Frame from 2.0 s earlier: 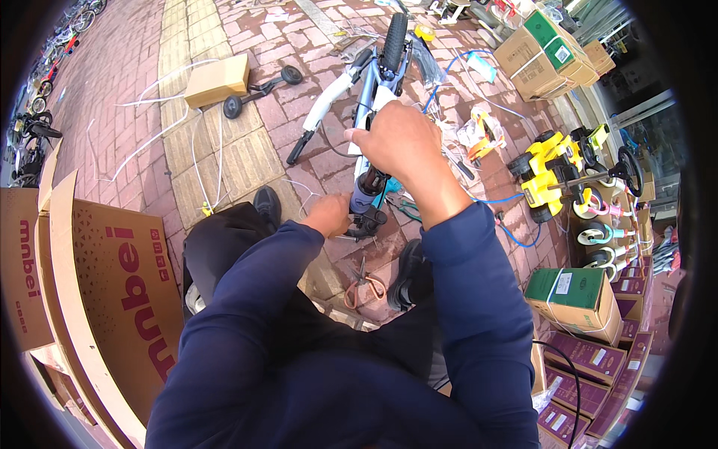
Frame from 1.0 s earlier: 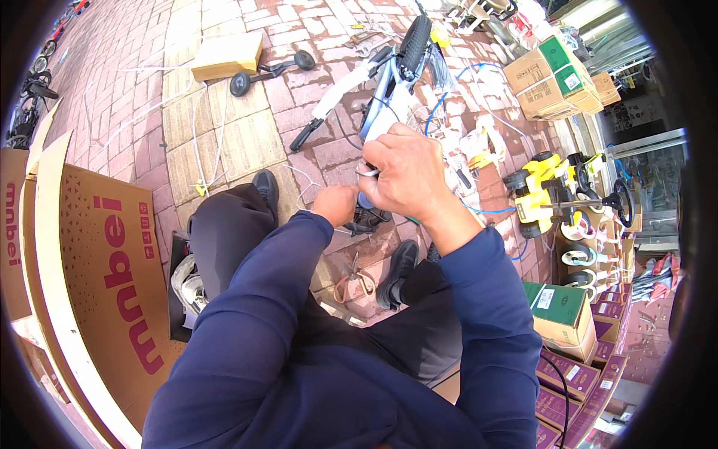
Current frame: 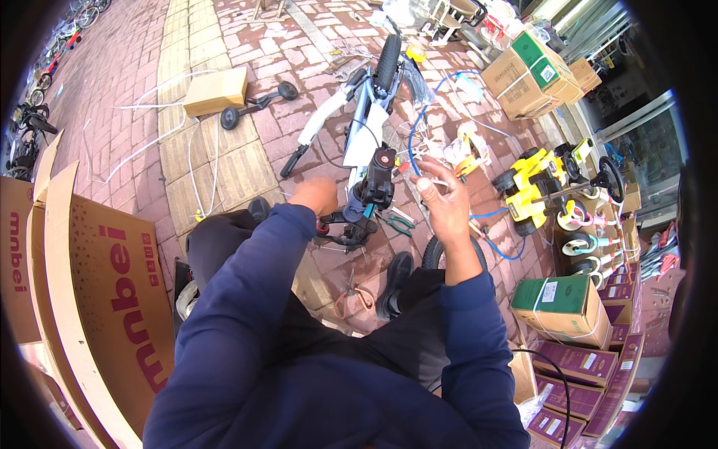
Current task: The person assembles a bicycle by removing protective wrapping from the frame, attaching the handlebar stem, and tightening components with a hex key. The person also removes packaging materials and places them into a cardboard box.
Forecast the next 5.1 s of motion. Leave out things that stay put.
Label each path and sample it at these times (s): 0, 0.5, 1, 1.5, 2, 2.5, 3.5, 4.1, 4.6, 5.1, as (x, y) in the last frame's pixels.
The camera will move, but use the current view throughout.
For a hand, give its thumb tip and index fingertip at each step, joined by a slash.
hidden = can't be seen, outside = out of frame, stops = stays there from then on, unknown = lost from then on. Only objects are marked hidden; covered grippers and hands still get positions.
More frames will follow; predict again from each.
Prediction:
yellow T-handle hex key: (397, 162) (397, 162) (397, 162) (397, 162) (397, 162) (397, 162) (412, 174) (420, 304) (394, 291) (391, 282)
light blue children's bicycle with black stem: (365, 140) (376, 125) (376, 127) (378, 129) (395, 134) (400, 119) (386, 128) (374, 136) stops
small silver hex key: (432, 182) (407, 194) (390, 197) (366, 250) hidden hidden hidden hidden hidden hidden
red-handled screwdriver: (403, 168) (403, 168) (403, 168) (403, 168) (403, 168) (405, 163) (407, 200) stops
left hand: (326, 196)/(324, 193) (392, 140)/(397, 164) (391, 149)/(389, 165) (386, 146)/(385, 166) (404, 150)/(399, 171) (400, 143)/(399, 170) (382, 137)/(389, 159) (374, 208)/(383, 230) (395, 216)/(403, 226) (393, 207)/(402, 221)
right hand: (418, 183)/(420, 168) (405, 193)/(397, 191) (393, 195)/(387, 202) (374, 249)/(377, 250) (373, 242)/(376, 243) (387, 180)/(390, 178) (405, 182)/(408, 179) (409, 313)/(420, 290) (389, 301)/(400, 283) (374, 292)/(397, 268)

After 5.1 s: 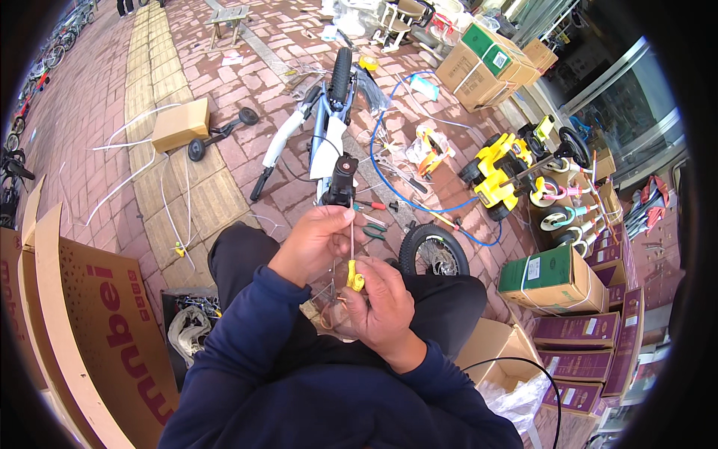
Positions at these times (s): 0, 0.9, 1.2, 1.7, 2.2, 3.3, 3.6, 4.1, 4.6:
yellow T-handle hex key: (353, 276) (345, 274) (345, 278) (340, 277) (357, 281) (333, 280) (327, 278) (327, 271) (333, 275)
left hand: (349, 209)/(360, 221) (352, 213)/(356, 225) (352, 215)/(366, 220) (352, 218)/(355, 228) (353, 222)/(360, 229) (336, 219)/(347, 227) (333, 217)/(345, 225) stops
right hand: (343, 289)/(358, 263) (334, 287)/(355, 278) (358, 308)/(373, 260) (357, 286)/(349, 268) (344, 292)/(360, 269) (341, 288)/(350, 258) (339, 278)/(333, 295) (314, 279)/(344, 282) (319, 284)/(328, 288)

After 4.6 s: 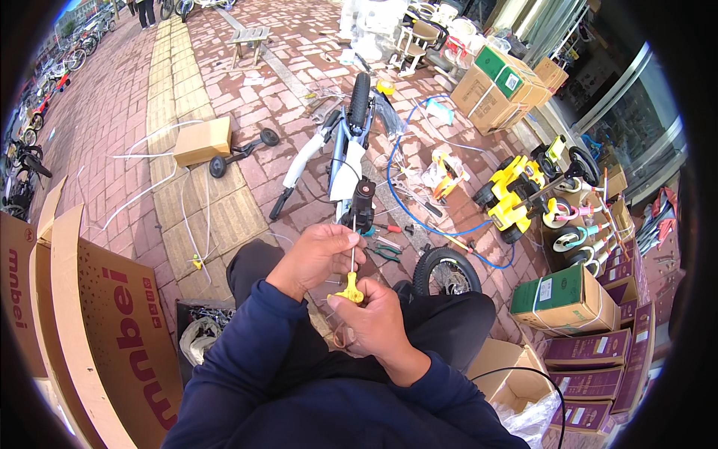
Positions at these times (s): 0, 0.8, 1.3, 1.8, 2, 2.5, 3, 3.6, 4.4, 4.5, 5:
yellow T-handle hex key: (351, 290) (340, 291) (337, 294) (341, 296) (345, 297) (338, 296) (326, 293) (340, 305) (328, 297) (326, 298) (321, 295)
left hand: (356, 235)/(360, 243) (353, 232)/(361, 243) (353, 234)/(363, 240) (353, 229)/(356, 241) (354, 227)/(359, 244) (350, 227)/(355, 239) (348, 228)/(354, 243) (351, 241)/(359, 257) (340, 237)/(344, 253) stops
right hand: (337, 299)/(345, 303) (353, 284)/(323, 293) (361, 262)/(338, 280) (350, 257)/(337, 271) (352, 252)/(339, 268) (348, 253)/(337, 267) (346, 252)/(340, 270) (349, 270)/(336, 282) (342, 296)/(312, 289) (338, 298)/(309, 289) (326, 293)/(338, 285)

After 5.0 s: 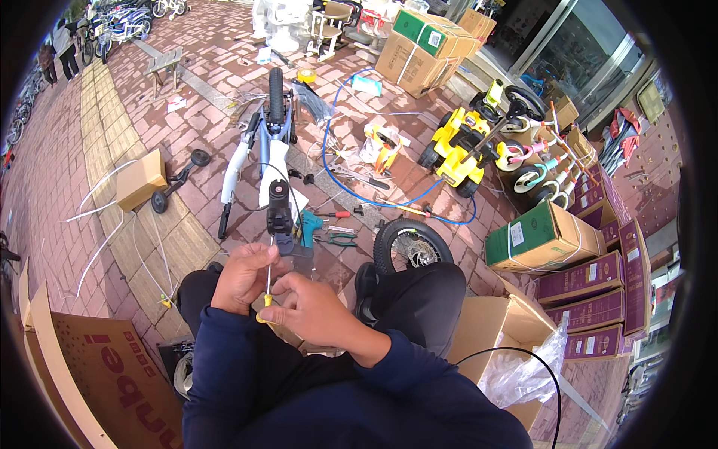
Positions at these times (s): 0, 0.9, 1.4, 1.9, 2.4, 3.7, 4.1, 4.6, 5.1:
yellow T-handle hex key: (266, 308) (282, 313) (294, 315) (290, 312) (289, 310) (282, 312) (295, 313) (298, 315) (306, 312)
left hand: (272, 247)/(278, 254) (273, 243)/(283, 254) (288, 248)/(298, 257) (287, 241)/(298, 249) (286, 246)/(290, 255) (277, 241)/(289, 252) (284, 242)/(297, 253) (287, 240)/(299, 249) (295, 238)/(305, 246)
right hand: (266, 307)/(280, 294) (278, 268)/(269, 283) (283, 278)/(290, 287) (291, 310)/(280, 313) (294, 278)/(288, 292) (285, 272)/(274, 286) (292, 271)/(278, 285) (292, 273)/(286, 287) (298, 273)/(294, 284)

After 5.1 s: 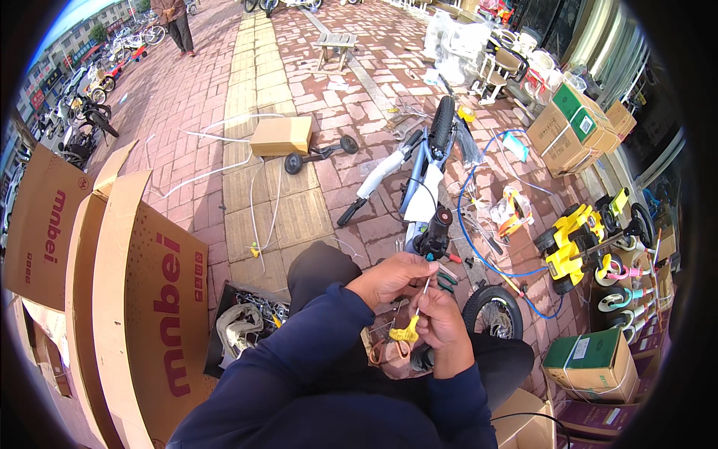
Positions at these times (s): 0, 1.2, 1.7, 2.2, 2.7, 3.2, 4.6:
yellow T-handle hex key: (407, 330) (399, 335) (388, 324) (395, 324) (396, 326) (399, 322) (393, 329)
left hand: (433, 263)/(435, 273) (426, 267)/(429, 274) (417, 255)/(419, 264) (419, 257)/(420, 271) (419, 259)/(420, 273) (418, 259)/(420, 271) (416, 253)/(422, 262)
right hand: (424, 294)/(413, 301) (407, 297)/(404, 301) (400, 283)/(398, 293) (409, 285)/(396, 287) (413, 286)/(396, 290) (412, 286)/(401, 293) (401, 293)/(398, 300)

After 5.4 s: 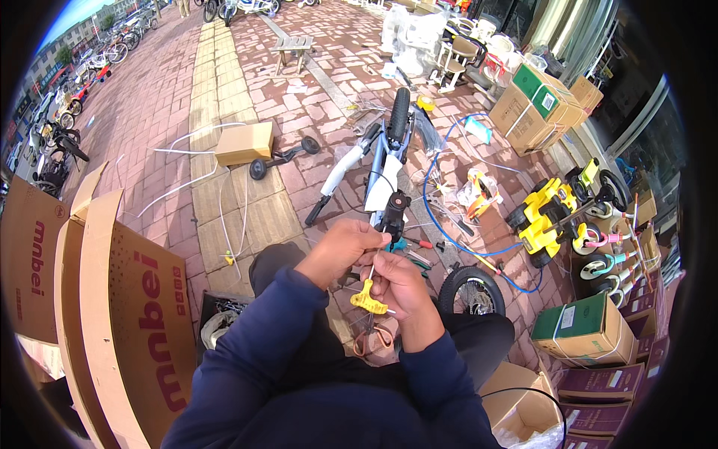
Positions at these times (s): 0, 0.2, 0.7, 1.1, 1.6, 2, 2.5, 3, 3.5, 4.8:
yellow T-handle hex key: (367, 299) (369, 293) (371, 292) (373, 300) (372, 300) (369, 293) (369, 298) (350, 303) (366, 299) (375, 297)
left hand: (385, 233)/(381, 245) (386, 230)/(380, 246) (389, 232)/(381, 246) (390, 235)/(378, 248) (390, 235)/(377, 248) (387, 237)/(375, 249) (386, 233)/(373, 247) (380, 232)/(379, 242) (393, 244)/(388, 252) (401, 239)/(397, 253)
right hand: (374, 255)/(364, 262) (380, 258)/(371, 264) (382, 257)/(370, 263) (379, 258)/(367, 268) (377, 255)/(367, 264) (380, 262)/(368, 267) (376, 258)/(366, 262) (364, 263)/(368, 276) (381, 261)/(383, 272) (396, 262)/(383, 266)

